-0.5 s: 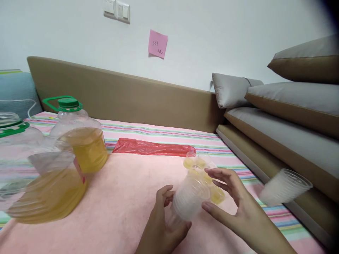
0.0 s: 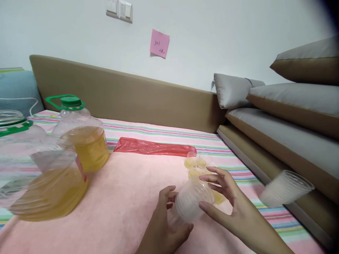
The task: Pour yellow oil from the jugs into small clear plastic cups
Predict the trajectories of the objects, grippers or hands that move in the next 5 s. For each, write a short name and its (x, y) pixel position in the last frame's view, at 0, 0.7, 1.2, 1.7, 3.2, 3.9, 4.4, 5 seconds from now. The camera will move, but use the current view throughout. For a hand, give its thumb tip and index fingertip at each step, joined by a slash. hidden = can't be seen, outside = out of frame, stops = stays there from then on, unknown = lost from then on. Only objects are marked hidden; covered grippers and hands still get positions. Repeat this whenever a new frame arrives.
short stack of clear plastic cups: (191, 203) (192, 206) (191, 207) (190, 209) (189, 213) (160, 176) (155, 173) (155, 173)
single clear plastic cup: hidden hidden hidden hidden (204, 197) (216, 179) (184, 188) (185, 189)
left hand: (189, 226)/(176, 189) (190, 231)/(176, 189) (185, 215)/(181, 194) (189, 221)/(181, 193) (191, 245)/(177, 188) (165, 188)/(147, 164) (161, 183)/(144, 162) (162, 185)/(145, 163)
right hand: (202, 200)/(208, 170) (197, 207)/(206, 175) (195, 212)/(203, 177) (193, 216)/(203, 178) (205, 206)/(215, 168) (232, 175)/(237, 154) (184, 191)/(189, 165) (186, 191)/(188, 166)

